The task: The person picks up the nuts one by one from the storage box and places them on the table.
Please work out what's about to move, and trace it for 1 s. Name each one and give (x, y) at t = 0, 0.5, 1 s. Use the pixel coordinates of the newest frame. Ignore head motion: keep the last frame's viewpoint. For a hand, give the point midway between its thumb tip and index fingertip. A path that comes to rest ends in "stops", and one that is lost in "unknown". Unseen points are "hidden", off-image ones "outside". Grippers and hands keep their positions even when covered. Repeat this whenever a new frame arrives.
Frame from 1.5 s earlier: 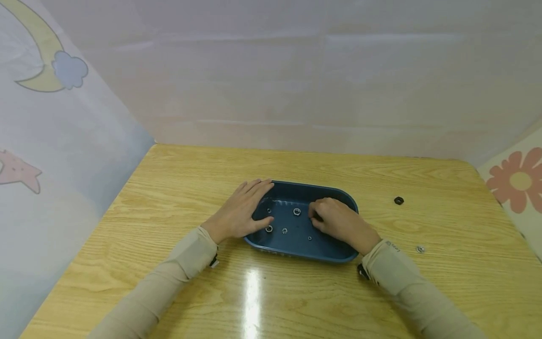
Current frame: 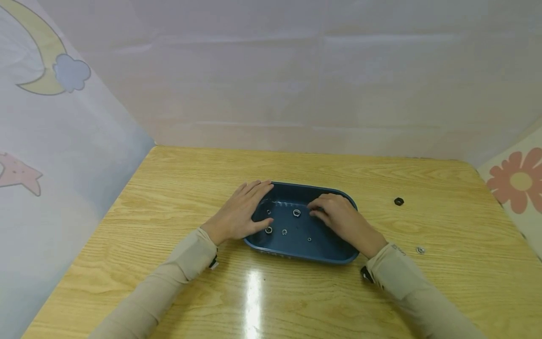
small silver nut: hidden (318, 210) (332, 210)
right hand: (315, 212) (323, 211) (340, 212)

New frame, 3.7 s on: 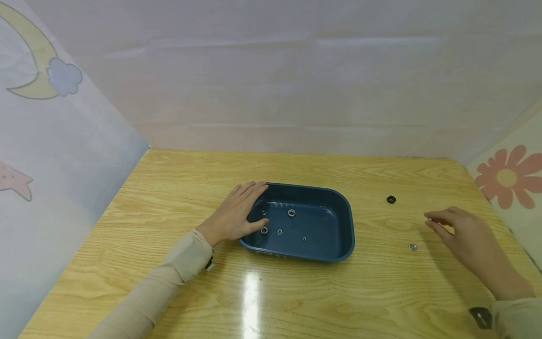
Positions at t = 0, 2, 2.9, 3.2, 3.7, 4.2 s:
small silver nut: (428, 219) (445, 234) (446, 235) hidden hidden hidden
right hand: (434, 222) (453, 237) (455, 228) (439, 222) (420, 218) (394, 216)

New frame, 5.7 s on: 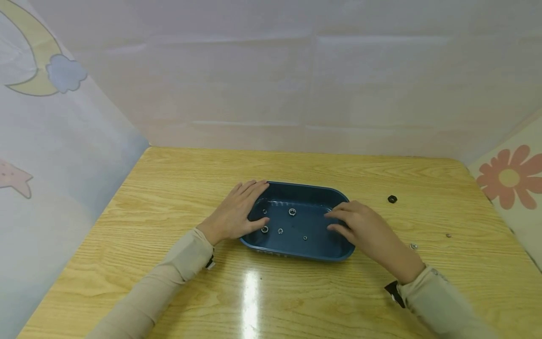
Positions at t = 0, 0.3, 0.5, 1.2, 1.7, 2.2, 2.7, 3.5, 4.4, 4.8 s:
right hand: (334, 225) (325, 227) (322, 229) (313, 237) (308, 240) (309, 242) (307, 241) (309, 236) (310, 234) (309, 231)

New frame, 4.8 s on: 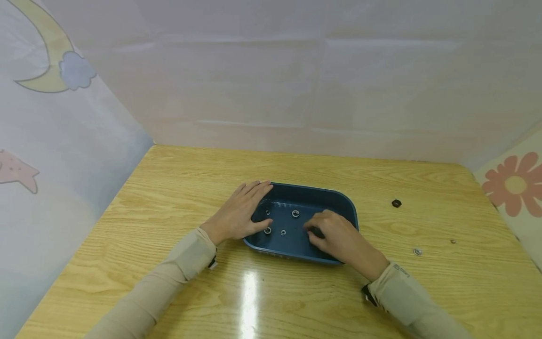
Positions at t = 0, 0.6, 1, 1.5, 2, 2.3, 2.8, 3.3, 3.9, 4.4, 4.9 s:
small silver nut: (307, 230) (317, 229) (326, 231) (335, 229) (353, 227) (362, 229) (381, 233) (401, 241) (424, 250) (443, 262) (450, 275)
right hand: (312, 233) (322, 232) (332, 235) (341, 232) (357, 230) (367, 231) (383, 235) (407, 246) (429, 258) (449, 266) (457, 281)

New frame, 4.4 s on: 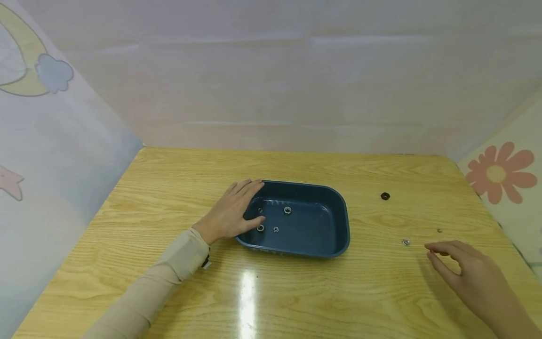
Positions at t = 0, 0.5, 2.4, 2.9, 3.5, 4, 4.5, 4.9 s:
small silver nut: (429, 250) (436, 263) (452, 281) hidden hidden hidden hidden hidden
right hand: (435, 255) (443, 269) (460, 286) (458, 280) (428, 251) (395, 230) (375, 218) (364, 212)

